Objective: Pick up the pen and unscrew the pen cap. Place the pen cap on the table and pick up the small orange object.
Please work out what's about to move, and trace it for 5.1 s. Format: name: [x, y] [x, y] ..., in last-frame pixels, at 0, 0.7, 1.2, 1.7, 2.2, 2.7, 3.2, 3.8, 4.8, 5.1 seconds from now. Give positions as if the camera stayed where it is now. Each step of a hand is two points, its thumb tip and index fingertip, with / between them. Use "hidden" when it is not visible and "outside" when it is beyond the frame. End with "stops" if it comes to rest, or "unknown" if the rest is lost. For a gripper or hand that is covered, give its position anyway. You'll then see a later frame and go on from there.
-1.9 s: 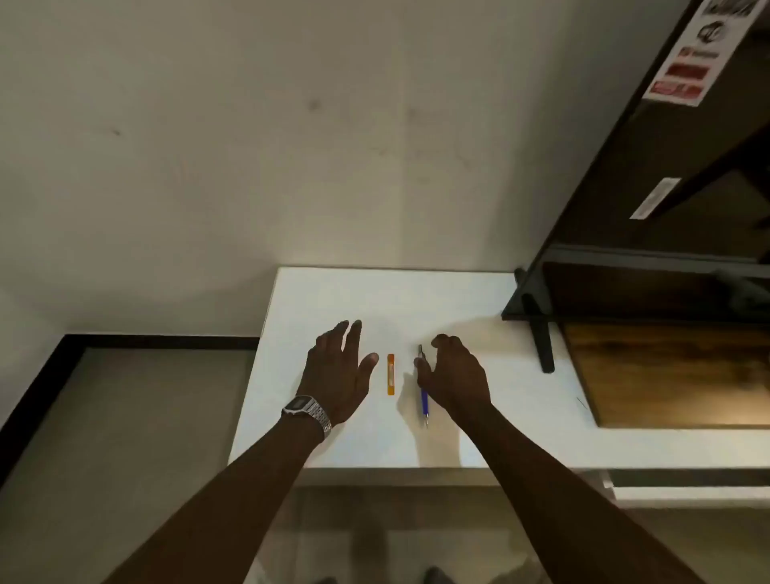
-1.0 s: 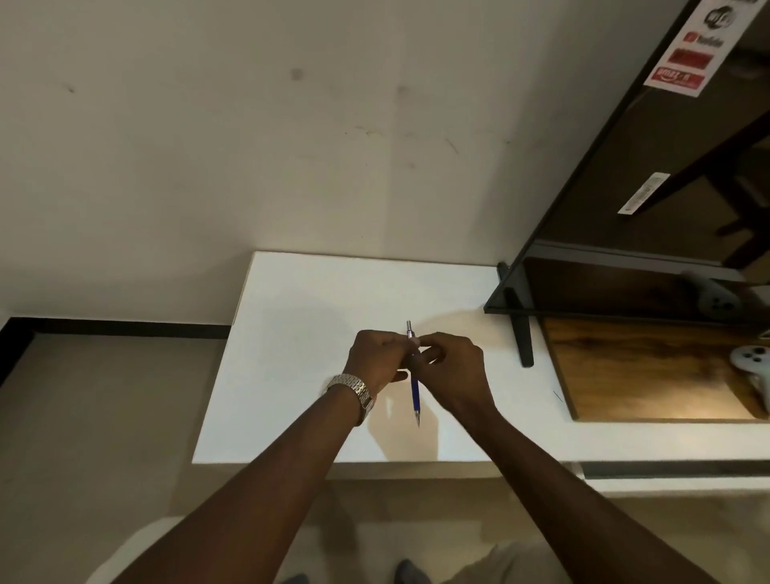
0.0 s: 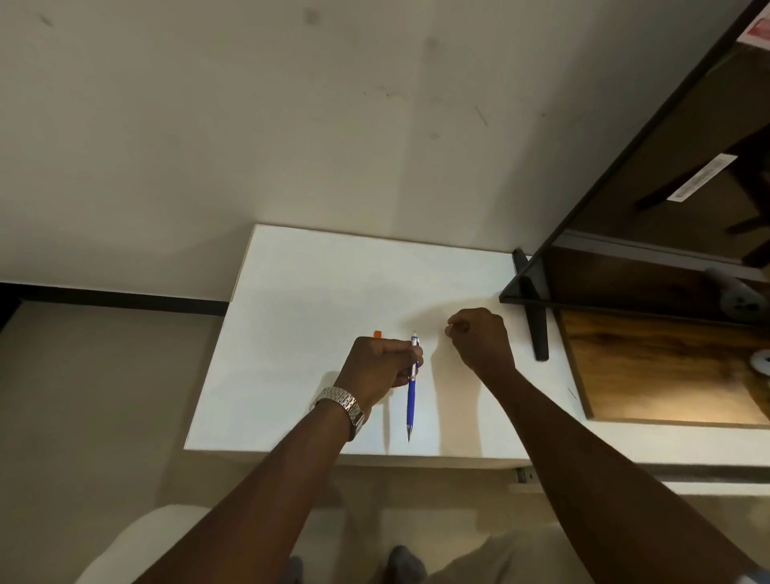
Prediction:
blue and silver mechanical pencil: [411, 387] [415, 388] [417, 398] [423, 393] [424, 376] stops
orange lead refill tube: [378, 336] [378, 336] [378, 336] [378, 336] [378, 336] [378, 336] [384, 351] [407, 349] stops
small orange tube cap: [378, 334] [378, 334] [378, 334] [378, 334] [379, 334] [380, 334] [381, 335] [408, 332] [443, 359] [453, 366]
tiny white eraser plug: [415, 335] [423, 336] hidden hidden hidden hidden hidden hidden hidden [438, 371]
left hand: [414, 353]/[419, 360] [423, 352]/[427, 358] [428, 364]/[430, 366] [431, 365]/[430, 368] [429, 347]/[426, 347] [386, 330]/[381, 328] [383, 350]/[375, 349] [408, 338]/[408, 341] [400, 341]/[402, 340] [406, 342]/[408, 342]
right hand: [455, 331]/[449, 327] [446, 332]/[440, 332] [446, 342]/[436, 340] [463, 360]/[467, 364] [424, 380]/[425, 376] [416, 379]/[424, 379] [427, 356]/[428, 360] [414, 323]/[405, 323] [449, 369]/[449, 364] [453, 332]/[448, 331]

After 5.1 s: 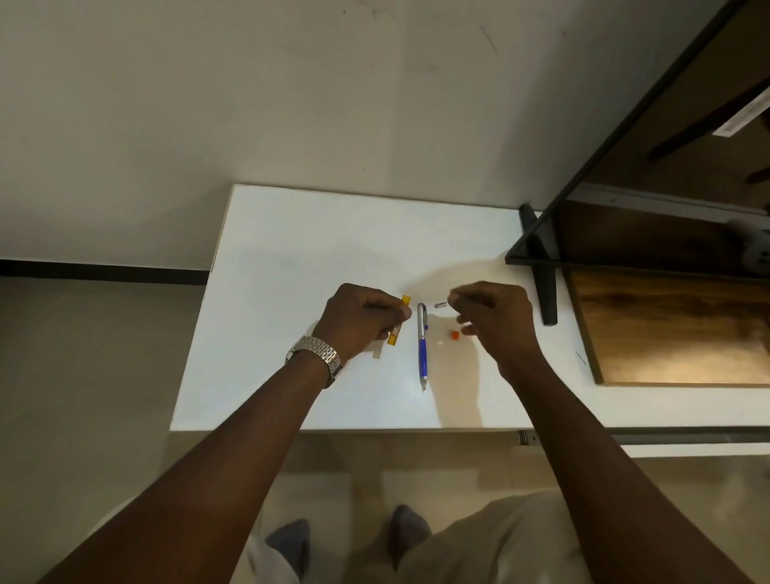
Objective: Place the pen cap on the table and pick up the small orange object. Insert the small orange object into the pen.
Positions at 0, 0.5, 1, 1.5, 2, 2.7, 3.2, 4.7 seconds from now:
blue and silver mechanical pencil: [422, 346] [422, 346] [422, 346] [422, 346] [422, 346] [422, 346] [422, 346] [444, 297]
orange lead refill tube: [398, 321] [404, 341] [401, 340] [396, 340] [384, 337] hidden hidden hidden
thin pencil lead: hidden hidden hidden [432, 311] [435, 319] [451, 294] [463, 274] [471, 250]
left hand: [405, 311]/[406, 311] [414, 321]/[404, 336] [409, 320]/[394, 338] [398, 329]/[387, 339] [386, 337]/[364, 340] [420, 325]/[426, 328] [449, 328]/[417, 315] [440, 316]/[439, 305]
right hand: [456, 298]/[450, 298] [418, 313]/[406, 314] [412, 322]/[404, 318] [453, 301]/[451, 292] [454, 302]/[454, 292] [433, 298]/[431, 286] [451, 279]/[449, 288] [461, 256]/[459, 262]

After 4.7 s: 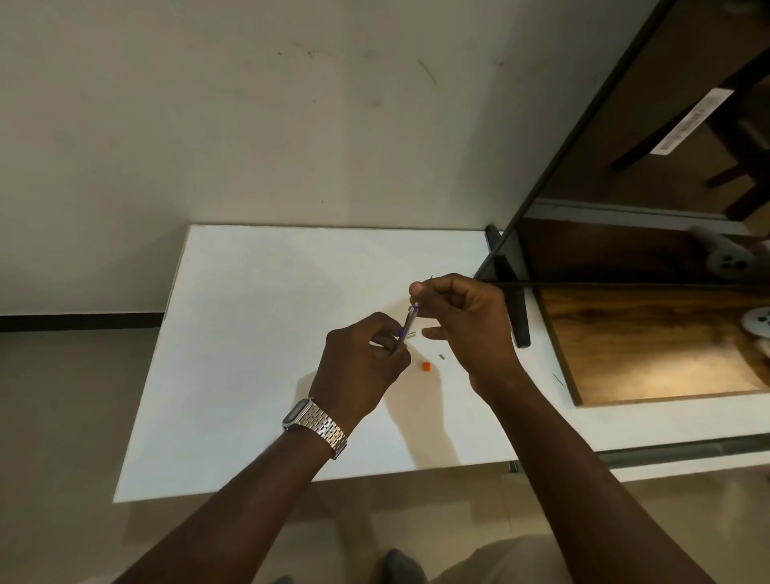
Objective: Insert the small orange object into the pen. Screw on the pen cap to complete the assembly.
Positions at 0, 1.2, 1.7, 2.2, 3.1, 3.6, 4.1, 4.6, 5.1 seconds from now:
blue and silver mechanical pencil: [403, 332] [391, 334] [397, 332] [396, 330] [388, 334] [388, 338] [351, 318] [359, 327] [372, 331]
small silver pen cap: [410, 335] [410, 335] [410, 335] [410, 335] [410, 335] [410, 335] [410, 335] [410, 335] [408, 312]
tiny white eraser plug: [442, 356] hidden [412, 299] [407, 299] [402, 292] [403, 294] [356, 265] [370, 274] [387, 284]
left hand: [403, 351]/[401, 339] [397, 340]/[397, 324] [398, 346]/[401, 327] [396, 344]/[396, 325] [394, 342]/[394, 324] [396, 345]/[394, 327] [358, 320]/[355, 304] [371, 325]/[369, 309] [382, 336]/[379, 318]
right hand: [419, 287]/[416, 294] [436, 337]/[443, 341] [425, 296]/[413, 294] [424, 308]/[407, 294] [422, 361]/[422, 361] [432, 322]/[426, 313] [410, 371]/[407, 364] [420, 338]/[406, 322] [419, 306]/[412, 290]

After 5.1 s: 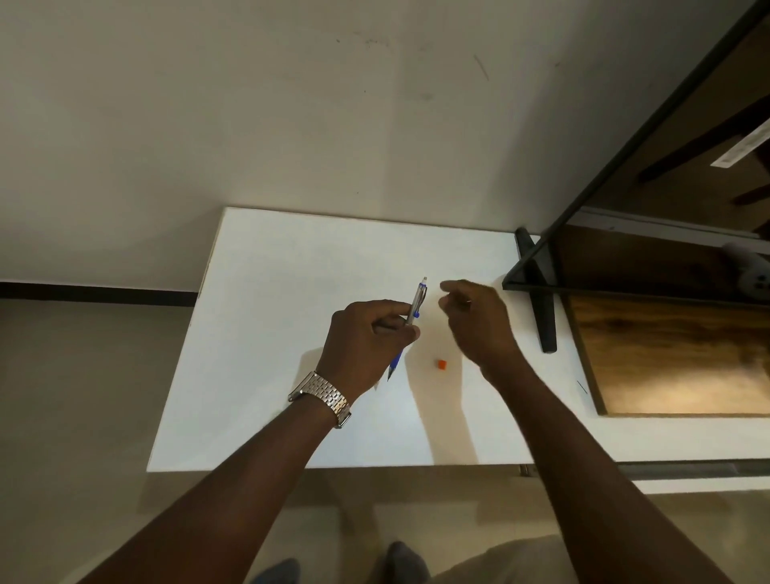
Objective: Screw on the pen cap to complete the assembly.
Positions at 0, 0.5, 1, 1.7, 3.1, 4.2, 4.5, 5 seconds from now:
blue and silver mechanical pencil: [409, 324] [414, 328] [420, 328] [421, 328] [412, 365] stops
small silver pen cap: [441, 308] [446, 278] [442, 290] [439, 292] [409, 319] hidden hidden hidden
small orange tube cap: [442, 364] [442, 364] [442, 364] [442, 364] [442, 364] [406, 320] [410, 318] [414, 321]
left hand: [416, 331]/[413, 312] [419, 334]/[416, 318] [422, 337]/[422, 322] [422, 337]/[422, 320] [420, 356]/[399, 355] [397, 353]/[391, 341] [403, 346]/[395, 333] [404, 343]/[400, 332]
right hand: [450, 304]/[443, 287] [454, 274]/[443, 267] [451, 279]/[439, 274] [446, 287]/[433, 282] [417, 325]/[427, 330] [408, 316]/[400, 307] [415, 316]/[405, 307] [417, 321]/[408, 310]

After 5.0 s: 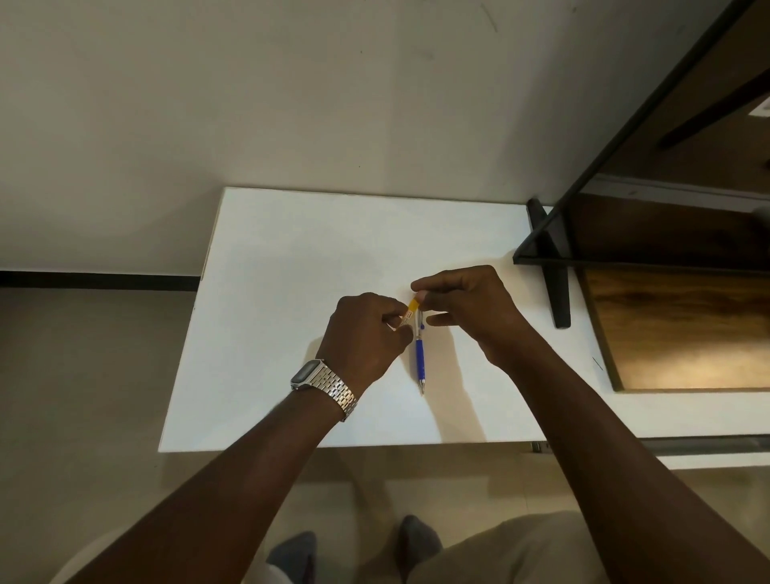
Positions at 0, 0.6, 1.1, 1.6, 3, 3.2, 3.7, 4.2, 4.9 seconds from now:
blue and silver mechanical pencil: [420, 346] [420, 346] [420, 346] [420, 346] [420, 346] [420, 344] [428, 315] [432, 304] [436, 307]
orange lead refill tube: [409, 312] [411, 320] [411, 326] [372, 318] hidden hidden hidden hidden hidden
small silver pen cap: hidden hidden hidden [416, 297] [416, 297] [417, 297] [435, 264] [442, 249] [441, 253]
small orange tube cap: [420, 297] [426, 306] [426, 311] [374, 304] hidden hidden hidden hidden hidden
left hand: [411, 321]/[407, 310] [413, 323]/[412, 310] [416, 326]/[414, 317] [375, 333]/[363, 341] [400, 310]/[398, 306] [399, 313]/[396, 310] [424, 318]/[424, 321] [432, 317]/[434, 309] [434, 317]/[436, 311]
right hand: [424, 298]/[414, 288] [432, 303]/[420, 296] [429, 310]/[419, 301] [443, 301]/[433, 290] [401, 324]/[429, 322] [404, 325]/[428, 322] [431, 301]/[428, 305] [432, 284]/[437, 241] [433, 281]/[436, 246]

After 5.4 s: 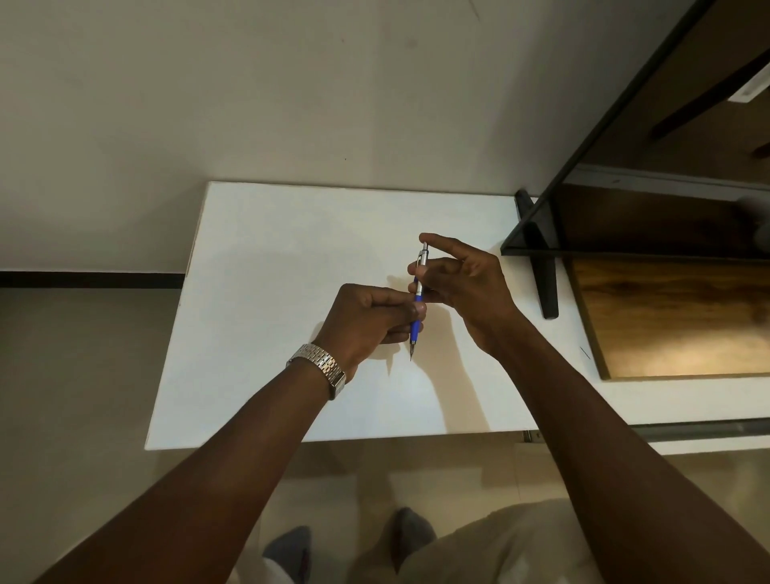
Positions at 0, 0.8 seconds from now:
blue and silver mechanical pencil: [419, 300] [410, 334]
small silver pen cap: [425, 247] [406, 284]
left hand: [420, 308]/[423, 303] [418, 332]/[411, 347]
right hand: [420, 273]/[421, 241] [411, 315]/[408, 314]

